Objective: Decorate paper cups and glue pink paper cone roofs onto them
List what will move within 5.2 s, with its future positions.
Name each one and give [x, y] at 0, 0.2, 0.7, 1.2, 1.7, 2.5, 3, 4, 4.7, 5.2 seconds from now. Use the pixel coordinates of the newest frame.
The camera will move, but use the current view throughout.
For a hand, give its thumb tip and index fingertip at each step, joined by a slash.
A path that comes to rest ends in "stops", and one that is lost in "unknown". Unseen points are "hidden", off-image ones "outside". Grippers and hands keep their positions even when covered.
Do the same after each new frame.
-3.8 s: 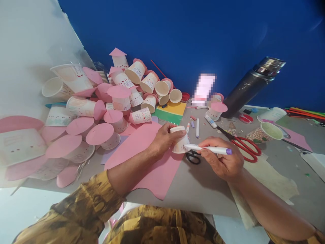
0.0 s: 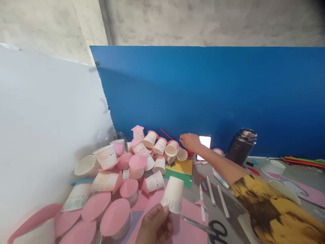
white paper cup with drawings: [173, 195] [173, 190] [172, 180] [180, 166] [177, 169] [188, 175] [188, 174] [186, 174] stops
long red paintbrush: [170, 137] [167, 135] [195, 137] [251, 154] [239, 171] [244, 180] [244, 178] [243, 179] [244, 182] [244, 183]
right hand: [179, 142]/[181, 139] [168, 138]/[169, 133] [190, 138]/[192, 142] [236, 150]/[235, 154] [228, 169]/[225, 169] [234, 178]/[230, 176] [233, 176]/[230, 174] [234, 177]/[231, 177] [227, 182]/[223, 180] [227, 182]/[223, 180]

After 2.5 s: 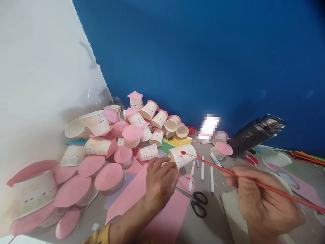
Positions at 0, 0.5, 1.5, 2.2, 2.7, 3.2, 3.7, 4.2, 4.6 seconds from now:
white paper cup with drawings: [183, 155] [183, 156] [180, 155] [180, 155] [180, 155] [179, 154] [178, 155] [177, 153] [176, 152]
long red paintbrush: [251, 181] [251, 179] [250, 180] [248, 182] [247, 182] [245, 183] [245, 183] [247, 181] [247, 180]
left hand: [175, 171]/[182, 175] [175, 168]/[178, 175] [173, 168]/[175, 174] [175, 166]/[173, 173] [174, 162]/[171, 169] [171, 161]/[169, 162] [169, 160]/[169, 160] [167, 161]/[167, 162] [166, 161]/[165, 164]
right hand: [239, 176]/[235, 174] [238, 174]/[235, 172] [240, 176]/[236, 175] [227, 177]/[224, 174] [227, 177]/[224, 174] [222, 175]/[219, 174] [222, 176]/[219, 175] [232, 175]/[229, 174] [233, 174]/[229, 173]

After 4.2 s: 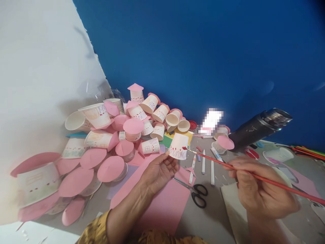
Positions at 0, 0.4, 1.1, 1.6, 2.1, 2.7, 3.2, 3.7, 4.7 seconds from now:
white paper cup with drawings: [179, 146] [178, 146] [191, 160] [198, 161] [180, 145] stops
long red paintbrush: [251, 174] [252, 173] [226, 155] [232, 163] [241, 169] [254, 179] [258, 180] [254, 182] [255, 182]
left hand: [168, 154]/[169, 155] [167, 154]/[166, 157] [177, 161]/[181, 164] [189, 169]/[189, 172] [170, 153]/[171, 155] [171, 155]/[172, 156] stops
right hand: [235, 169]/[232, 167] [236, 168]/[232, 166] [213, 154]/[212, 141] [208, 155]/[210, 144] unknown

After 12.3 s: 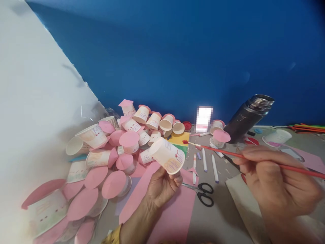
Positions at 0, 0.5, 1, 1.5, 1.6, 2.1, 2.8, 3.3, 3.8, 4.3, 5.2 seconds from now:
white paper cup with drawings: [168, 156] [156, 153] [155, 153] [159, 160] [160, 164] [185, 162] [177, 152] [178, 149] [180, 148] [180, 150] [184, 152]
long red paintbrush: hidden [202, 104] [189, 106] stops
black-handled scissors: [199, 191] [199, 191] [199, 191] [199, 191] [199, 191] [199, 191] [201, 191] [204, 199] [204, 195] stops
left hand: [169, 167]/[164, 170] [162, 161]/[157, 159] [163, 160]/[156, 160] [165, 159]/[161, 162] [167, 161]/[162, 164] [175, 159]/[174, 164] [170, 157]/[169, 160] [172, 156]/[173, 155] [174, 153]/[173, 155] [174, 153]/[173, 156] [177, 155]/[175, 158]

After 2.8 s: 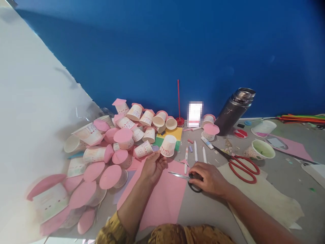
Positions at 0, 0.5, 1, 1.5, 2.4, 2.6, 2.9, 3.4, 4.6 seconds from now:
white paper cup with drawings: [168, 146] [169, 143] [171, 142] [172, 143] [175, 146] [175, 147] [175, 146] [194, 129] [197, 132]
large pink paper sheet: [157, 193] [157, 193] [157, 193] [157, 193] [157, 193] [157, 193] [157, 193] [156, 190] [165, 181]
left hand: [161, 150]/[161, 153] [163, 150]/[164, 149] [165, 147]/[165, 149] [165, 147]/[165, 150] [168, 148]/[167, 152] [169, 148]/[167, 152] [167, 147]/[167, 151] [168, 180]/[173, 172] [180, 192]/[185, 172]
right hand: [190, 177]/[190, 175] [189, 183]/[189, 184] [205, 156]/[205, 159] [210, 152]/[211, 157] [194, 145]/[193, 143] [183, 145]/[183, 138] [178, 143]/[180, 136] [193, 130]/[196, 124] [194, 167]/[197, 167]

